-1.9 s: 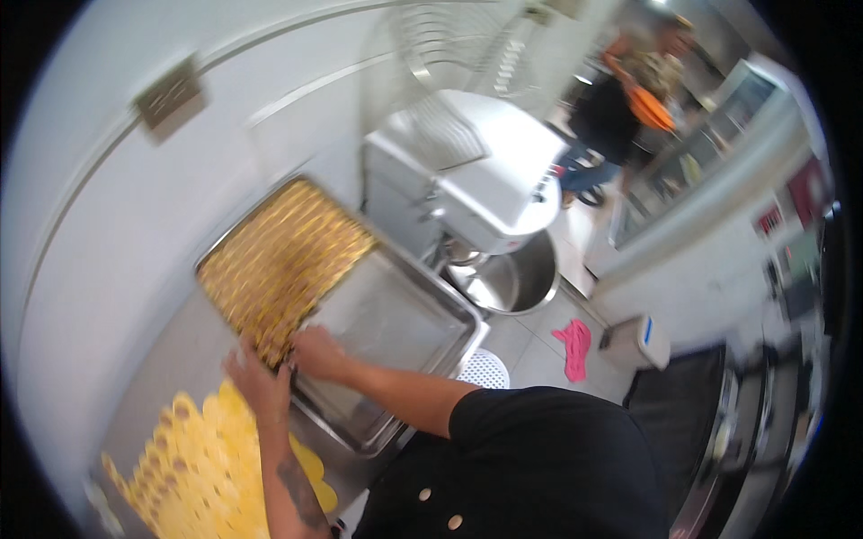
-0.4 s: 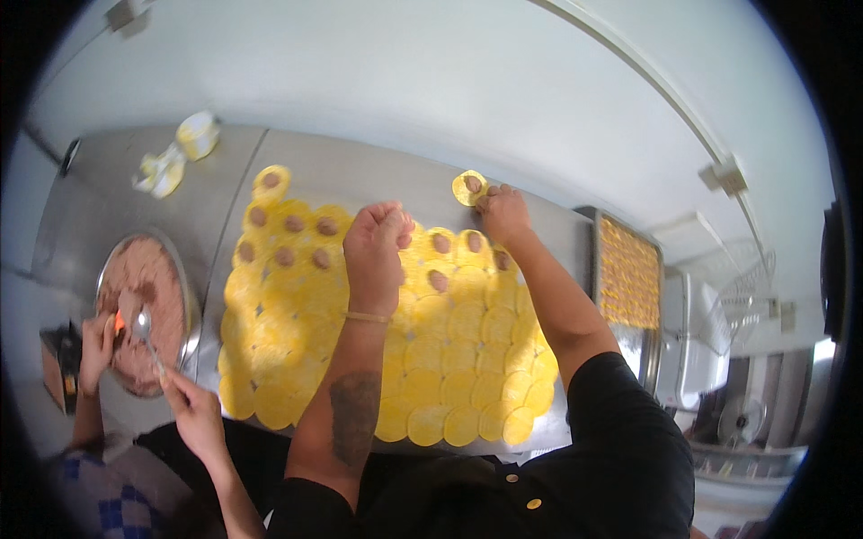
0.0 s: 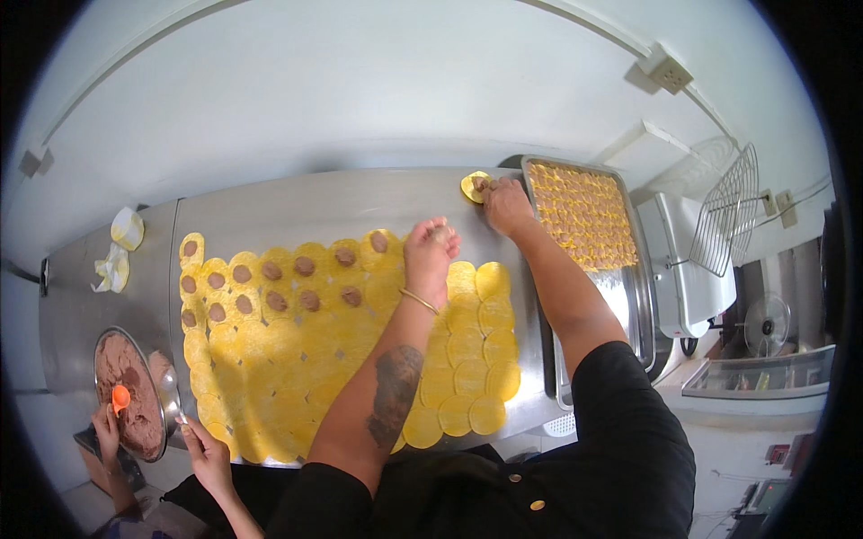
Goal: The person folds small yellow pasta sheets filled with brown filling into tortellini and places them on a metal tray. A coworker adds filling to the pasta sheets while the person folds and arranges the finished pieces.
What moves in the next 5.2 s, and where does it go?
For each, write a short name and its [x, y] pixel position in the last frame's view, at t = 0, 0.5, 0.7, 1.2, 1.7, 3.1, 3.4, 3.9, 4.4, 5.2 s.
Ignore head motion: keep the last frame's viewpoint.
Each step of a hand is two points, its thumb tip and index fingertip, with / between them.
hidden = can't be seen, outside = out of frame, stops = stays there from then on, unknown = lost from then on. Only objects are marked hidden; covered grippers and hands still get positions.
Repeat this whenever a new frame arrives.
yellow pasta round with brown filling: [476, 186] [493, 248] [516, 254] [560, 320] [571, 381] [500, 534] [515, 537] [521, 491] [566, 444] [587, 314]
left hand: [445, 228]/[443, 222] [483, 246]/[487, 234] [500, 255]/[507, 241] [553, 323]/[553, 303] [559, 405]/[559, 388] outside outside/[478, 536] [500, 498]/[513, 467] [559, 452]/[564, 425] [583, 295]/[570, 288]
right hand: [490, 202]/[482, 188] [504, 266]/[503, 258] [532, 280]/[526, 275] [568, 323]/[559, 299] [584, 366]/[577, 351] [507, 528]/[516, 523] outside/[516, 528] [484, 502]/[514, 474] [550, 460]/[565, 433] [583, 325]/[589, 305]

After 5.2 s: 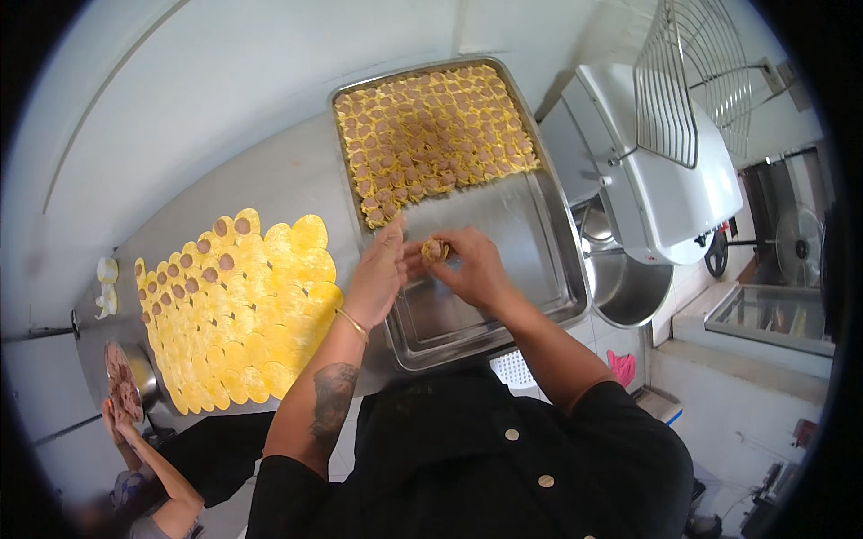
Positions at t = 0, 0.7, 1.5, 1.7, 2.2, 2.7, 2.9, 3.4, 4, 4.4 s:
yellow pasta round with brown filling: [434, 251] [419, 214] hidden hidden hidden hidden hidden hidden hidden hidden
yellow pasta round with brown filling: [139, 267] [139, 267] [139, 267] [145, 263] [250, 160] [299, 160] [290, 183] [286, 225] [265, 302] [210, 376]
left hand: [394, 231]/[405, 222] [296, 336]/[296, 323] [198, 348]/[202, 339] [180, 352]/[184, 343] [182, 227]/[190, 220] [306, 201]/[311, 193] [310, 191]/[317, 181] [279, 224]/[286, 204] [255, 307]/[257, 281] [219, 364]/[211, 349]
right hand: [430, 266]/[435, 240] [417, 220]/[428, 214] [162, 250]/[156, 255] [166, 244]/[161, 247] [280, 157]/[280, 153] [331, 169]/[325, 155] [319, 189]/[310, 174] [314, 230]/[309, 212] [309, 277]/[302, 259] [240, 343]/[236, 327]

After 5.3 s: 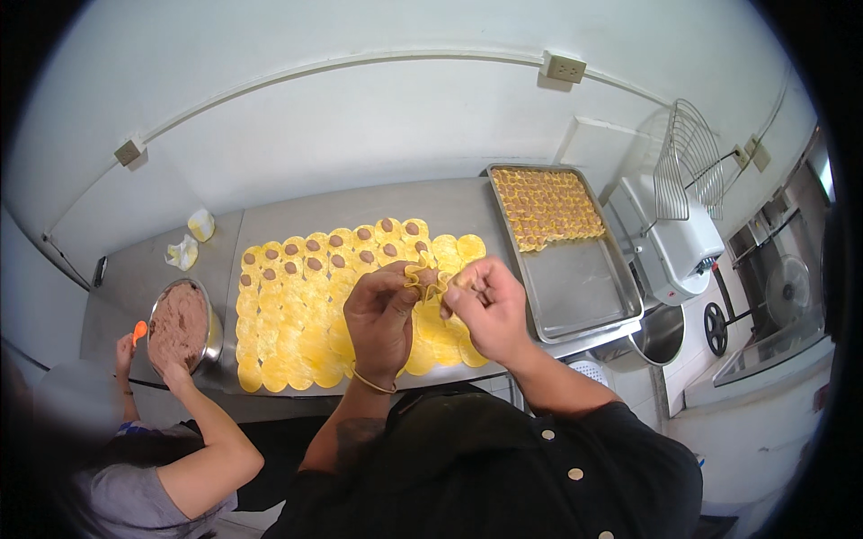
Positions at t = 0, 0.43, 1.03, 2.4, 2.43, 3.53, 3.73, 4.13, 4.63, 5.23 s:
yellow pasta round with brown filling: [427, 280] [448, 290] [499, 283] [545, 252] [544, 251] hidden hidden hidden hidden hidden
yellow pasta round with brown filling: [413, 228] [413, 228] [413, 228] [413, 228] [413, 228] [459, 203] [459, 203] [483, 227] [509, 239] [495, 282]
left hand: [415, 294]/[405, 285] [421, 294]/[423, 282] [479, 299]/[484, 290] [533, 252]/[532, 219] [533, 251]/[531, 217] [460, 231]/[459, 229] [457, 226]/[456, 223] [472, 234]/[472, 226] [491, 250]/[489, 244] [470, 300]/[470, 286]
right hand: [445, 294]/[453, 288] [417, 301]/[439, 239] [468, 293]/[479, 268] [542, 262]/[543, 255] [542, 261]/[544, 254] [475, 219]/[469, 211] [474, 215]/[469, 209] [501, 238]/[495, 232] [508, 238]/[496, 235] [487, 274]/[481, 270]

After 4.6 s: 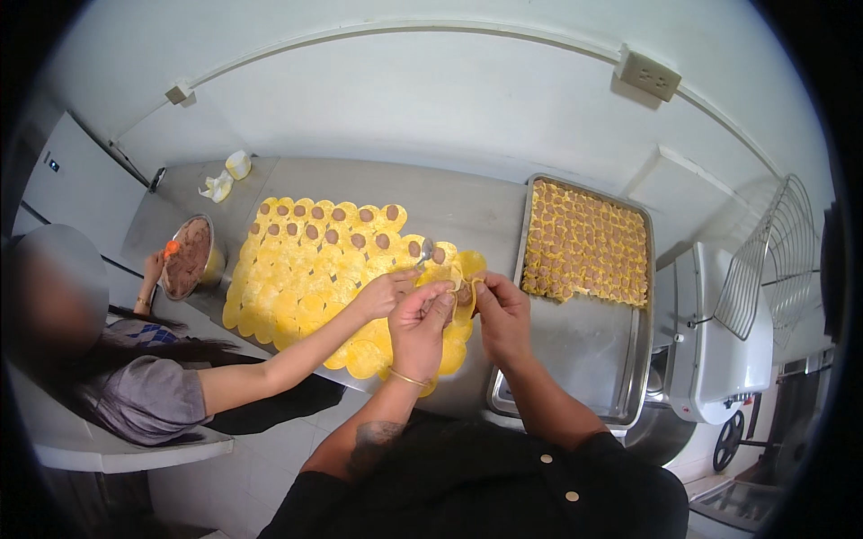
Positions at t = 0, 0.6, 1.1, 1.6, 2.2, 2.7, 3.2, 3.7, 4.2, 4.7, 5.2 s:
yellow pasta round with brown filling: [462, 292] [337, 365] [235, 371] [287, 364] [370, 367] [521, 356] [584, 308] [573, 302] hidden hidden hidden
yellow pasta round with brown filling: [392, 214] [392, 214] [392, 214] [392, 214] [392, 214] [392, 214] [392, 214] [392, 214] [392, 214] [460, 208] [466, 208]
left hand: [445, 294]/[450, 285] [335, 360]/[340, 345] [272, 354]/[266, 346] [312, 350]/[323, 338] [367, 369]/[379, 362] [483, 328]/[509, 335] [551, 316]/[552, 318] [552, 316]/[555, 318] [401, 314]/[414, 311] [427, 277]/[437, 277] [456, 234]/[456, 229]
right hand: [475, 286]/[465, 277] [382, 336]/[379, 327] [299, 373]/[299, 374] [288, 355]/[309, 301] [350, 362]/[370, 326] [493, 358]/[508, 338] [570, 312]/[583, 302] [563, 309]/[569, 302] [450, 222]/[441, 215] [490, 225]/[481, 214] [476, 225]/[482, 222]

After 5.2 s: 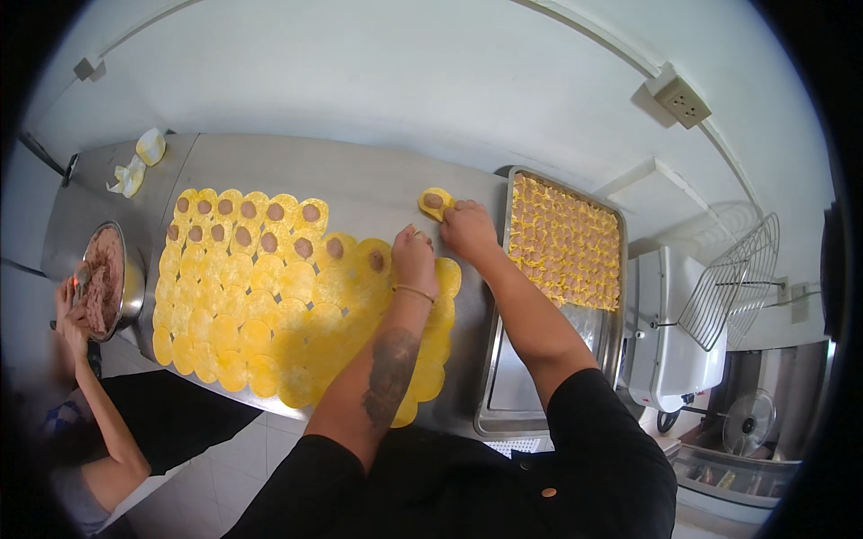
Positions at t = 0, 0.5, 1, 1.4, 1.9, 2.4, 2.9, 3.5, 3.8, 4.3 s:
yellow pasta round with brown filling: [434, 202] [461, 219] [444, 270] [423, 348] [311, 485] [297, 521] [332, 537] [355, 501] [360, 500] [358, 478]
left hand: [421, 234]/[419, 225] [438, 214]/[445, 204] [420, 267]/[414, 240] [399, 357]/[395, 343] [305, 470]/[294, 463] [283, 497]/[274, 495] [310, 510]/[306, 506] [331, 481]/[335, 472] [342, 472]/[360, 447] [333, 463]/[356, 438]
right hand: [443, 221]/[448, 217] [478, 242]/[478, 232] [447, 274]/[434, 254] [428, 328]/[411, 311] [339, 468]/[336, 457] [326, 507]/[329, 493] [351, 519]/[362, 517] [359, 503]/[400, 510] [311, 480]/[344, 444] [320, 481]/[335, 444]

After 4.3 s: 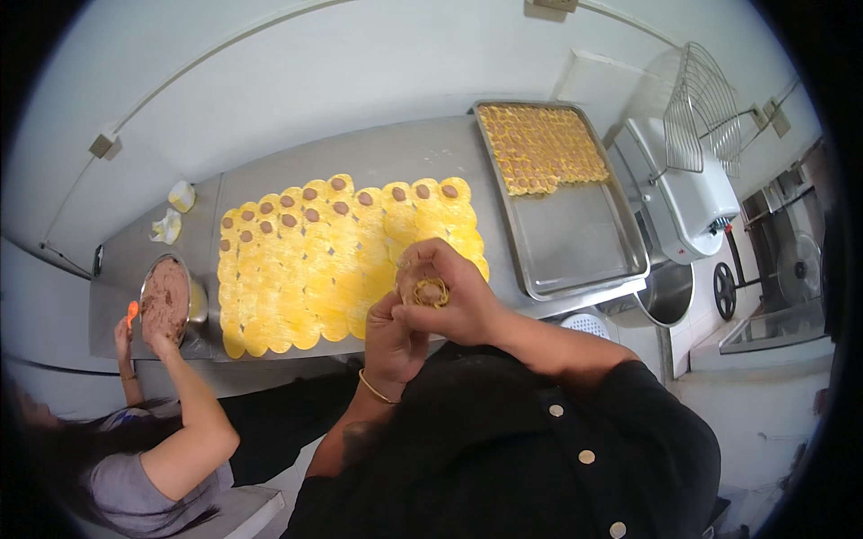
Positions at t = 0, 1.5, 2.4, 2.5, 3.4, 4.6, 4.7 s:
yellow pasta round with brown filling: [430, 292] [551, 201] hidden hidden hidden hidden hidden
yellow pasta round with brown filling: [338, 183] [338, 183] [345, 181] [380, 154] [426, 156] [465, 226] [448, 231]
left hand: [407, 303]/[420, 277] [544, 204]/[546, 204] [410, 238]/[424, 238] [389, 208]/[401, 209] [418, 162]/[423, 154] [432, 235]/[433, 222] [422, 247]/[424, 232]
right hand: [398, 314]/[403, 268] [552, 201]/[554, 195] [376, 168]/[363, 171] [410, 155]/[405, 156] [444, 170]/[438, 168] [477, 229]/[478, 216] [464, 232]/[466, 223]

